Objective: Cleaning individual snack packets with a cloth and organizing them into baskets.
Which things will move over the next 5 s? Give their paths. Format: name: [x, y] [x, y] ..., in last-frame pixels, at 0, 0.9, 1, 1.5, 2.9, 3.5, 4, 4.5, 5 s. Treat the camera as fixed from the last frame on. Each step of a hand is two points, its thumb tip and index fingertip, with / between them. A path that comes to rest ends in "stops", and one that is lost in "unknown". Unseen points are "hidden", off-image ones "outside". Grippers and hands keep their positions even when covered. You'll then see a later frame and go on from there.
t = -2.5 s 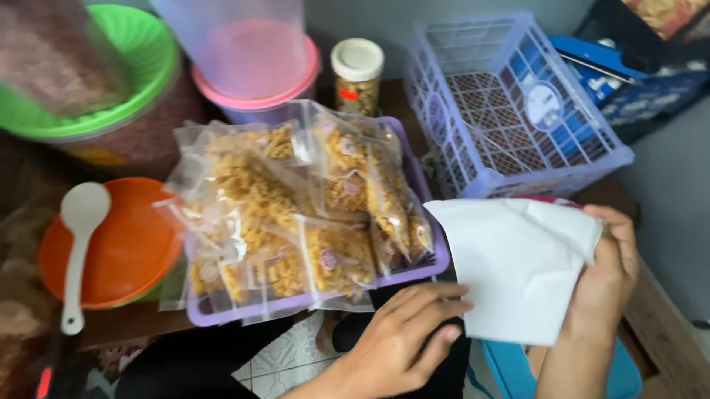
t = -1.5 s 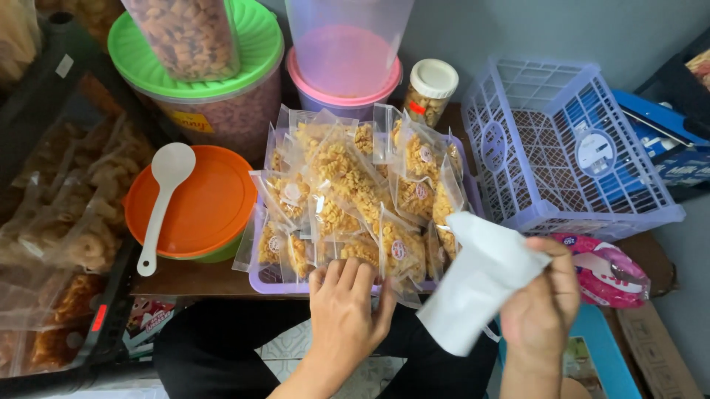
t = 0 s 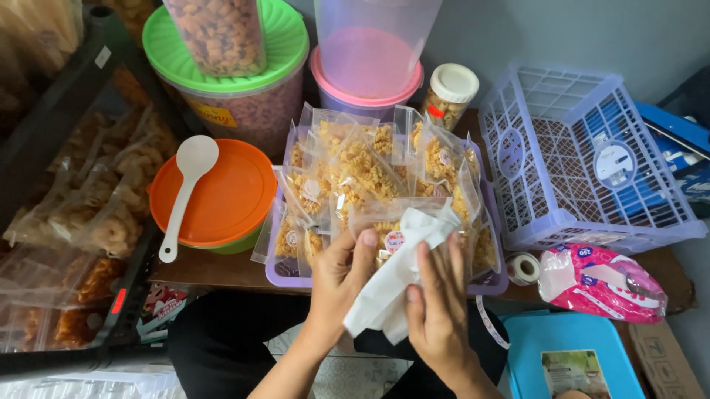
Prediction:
white tissue: [399, 269] [401, 251] [402, 253] [416, 267] [415, 301] [412, 300] [398, 280] [387, 279] [417, 287]
clear packet of spiral snacks with pink sticker: [388, 244] [383, 232] [382, 231] [383, 237] [402, 238] [389, 241] [403, 235] [386, 225] [367, 239]
left hand: [372, 234]/[390, 246] [354, 219]/[347, 264] [354, 217]/[350, 259] [343, 212]/[352, 249] [389, 260]/[388, 209] [335, 251]/[399, 229] [373, 261]/[397, 248] [355, 246]/[407, 240] [327, 237]/[375, 215]
right hand: [411, 288]/[425, 248] [384, 301]/[408, 251] [379, 304]/[402, 259] [410, 309]/[424, 272] [402, 340]/[418, 284] [390, 332]/[404, 284] [376, 293]/[392, 253] [374, 296]/[383, 258] [404, 299]/[409, 288]

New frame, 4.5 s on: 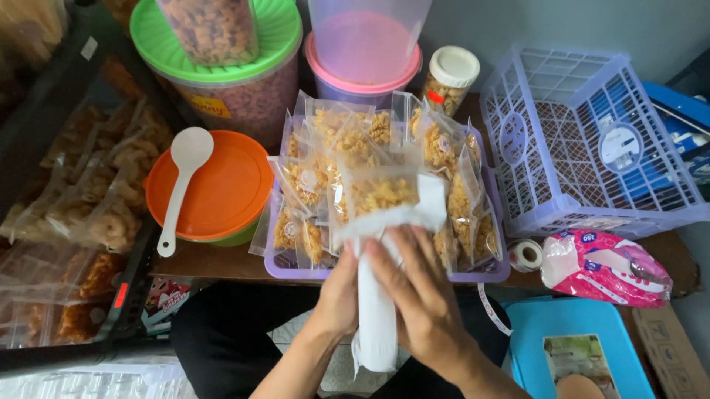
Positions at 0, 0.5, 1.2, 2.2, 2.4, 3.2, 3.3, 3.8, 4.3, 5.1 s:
white tissue: [383, 272] [414, 278] [456, 287] [536, 304] [560, 305] [623, 141] [613, 135] [560, 123] [528, 123] [548, 114]
clear packet of spiral snacks with pink sticker: [383, 216] [363, 231] [429, 236] [518, 258] [534, 261] [607, 110] [599, 104] [553, 95] [525, 95] [517, 109]
left hand: [351, 238]/[403, 231] [321, 230]/[370, 206] [413, 248]/[396, 213] [512, 261]/[523, 214] [529, 254]/[547, 230] [600, 83]/[610, 72] [595, 76]/[600, 70] [552, 69]/[551, 65] [512, 72]/[515, 73] [514, 69]/[520, 64]
right hand: [370, 289]/[378, 250] [401, 291]/[405, 280] [421, 309]/[470, 272] [522, 292]/[536, 290] [552, 288]/[561, 284] [624, 120]/[631, 118] [620, 114]/[622, 113] [577, 105]/[573, 94] [540, 102]/[540, 97] [570, 102]/[567, 96]

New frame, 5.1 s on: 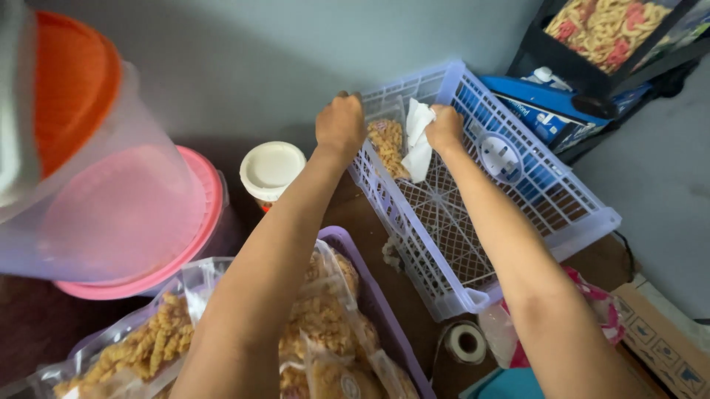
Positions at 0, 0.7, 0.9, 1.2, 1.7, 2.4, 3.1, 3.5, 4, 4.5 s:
white tissue: [418, 139] [429, 170] [418, 170] [421, 176] [405, 160] [433, 195] [433, 182] [455, 200] [449, 389] outside
clear packet of spiral snacks with pink sticker: [386, 144] [397, 163] [393, 165] [397, 164] [386, 130] [383, 136] [372, 133] [360, 150] stops
clear packet of spiral snacks with white sticker: [338, 379] [338, 379] [338, 379] [338, 379] [338, 379] [338, 379] [338, 379] [338, 379] [338, 379] outside
left hand: [351, 123]/[355, 113] [351, 121]/[356, 121] [350, 118]/[356, 117] [346, 125]/[351, 122] [360, 127]/[364, 124] [359, 130]/[361, 121] [359, 128]/[361, 118] [347, 183]/[357, 152] outside outside
right hand: [433, 120]/[428, 113] [406, 134]/[423, 136] [398, 143]/[412, 143] [409, 151]/[417, 149] [401, 130]/[408, 122] [403, 175]/[398, 169] [406, 158]/[405, 155] [438, 153]/[424, 149] [470, 334]/[460, 334] outside/[488, 388]

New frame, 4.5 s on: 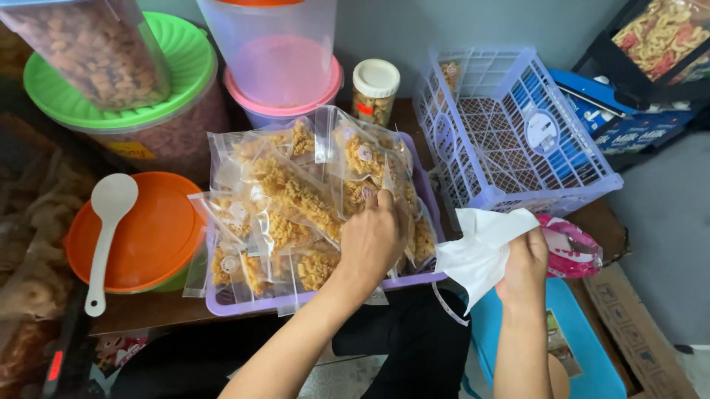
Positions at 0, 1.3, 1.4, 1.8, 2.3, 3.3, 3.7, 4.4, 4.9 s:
white tissue: [479, 249] [366, 285] [362, 282] [366, 253] [378, 241] [390, 290] [400, 326] [407, 316] [379, 330]
clear packet of spiral snacks with white sticker: [396, 216] [362, 255] [360, 254] [362, 264] [364, 259] [341, 239] [343, 237] [328, 232] [362, 238]
left hand: [402, 213]/[387, 212] [351, 261]/[342, 244] [346, 259]/[341, 241] [349, 261]/[348, 247] [343, 259]/[340, 250] [306, 238]/[299, 227] [304, 238]/[286, 231] [326, 248]/[296, 218] [342, 264]/[343, 222]
right hand: [514, 218]/[505, 211] [361, 314]/[371, 253] [361, 318]/[369, 252] [354, 275]/[357, 231] [374, 263]/[375, 218] [382, 314]/[396, 268] [419, 307]/[411, 285] [434, 309]/[427, 287] [377, 328]/[389, 276]

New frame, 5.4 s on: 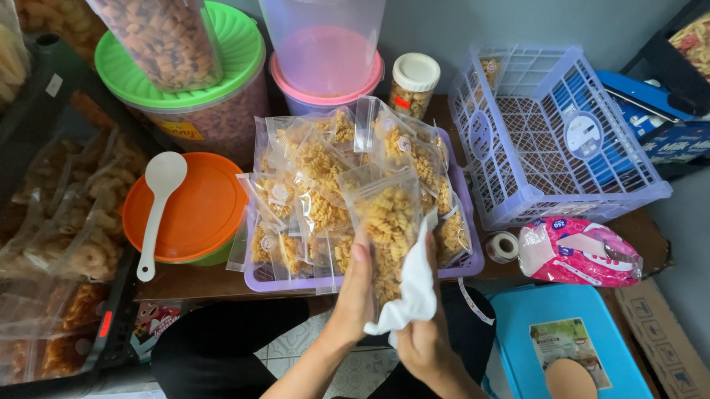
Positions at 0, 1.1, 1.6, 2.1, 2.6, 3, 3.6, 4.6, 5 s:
white tissue: [413, 286] [387, 285] [395, 311] [415, 264] [414, 247] [389, 269] [391, 310] [531, 303] [580, 277]
clear packet of spiral snacks with white sticker: [387, 233] [369, 227] [366, 232] [398, 253] [396, 255] [384, 239] [386, 224] [534, 211] [570, 197]
left hand: [359, 246]/[385, 203] [346, 233]/[378, 209] [331, 227]/[368, 206] [376, 252]/[407, 220] [380, 259]/[409, 222] [363, 243]/[386, 214] [366, 232]/[393, 199] [508, 206]/[500, 200] [547, 192]/[544, 186]
right hand: [396, 304]/[429, 248] [389, 290]/[400, 248] [387, 314]/[400, 273] [389, 280]/[422, 228] [389, 258]/[423, 203] [381, 291]/[391, 245] [367, 311]/[403, 282] [529, 278]/[552, 268] [574, 251]/[584, 239]

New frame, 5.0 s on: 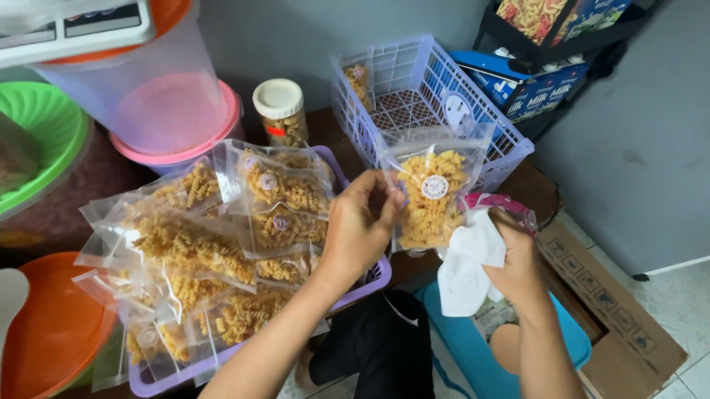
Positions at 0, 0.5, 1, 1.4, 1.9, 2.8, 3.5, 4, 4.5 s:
white tissue: [468, 264] [480, 178] [444, 122] [429, 108] [426, 108] [425, 102] [418, 126] [408, 250] [377, 293]
clear packet of spiral snacks with white sticker: [430, 194] [450, 119] [418, 79] [409, 69] [400, 72] [389, 68] [381, 79] stops
left hand: [403, 199]/[401, 193] [421, 121]/[421, 109] [394, 66]/[398, 79] [399, 77]/[395, 71] [394, 86]/[389, 82] [393, 82]/[398, 80] [383, 82]/[390, 77] [362, 221]/[373, 205] [326, 290]/[336, 275]
right hand: [456, 240]/[461, 226] [471, 154]/[476, 132] [438, 90]/[440, 92] [427, 75]/[429, 78] [415, 82]/[419, 82] [412, 74]/[419, 75] [393, 89]/[400, 93] [393, 224]/[387, 203] [379, 262]/[381, 253]

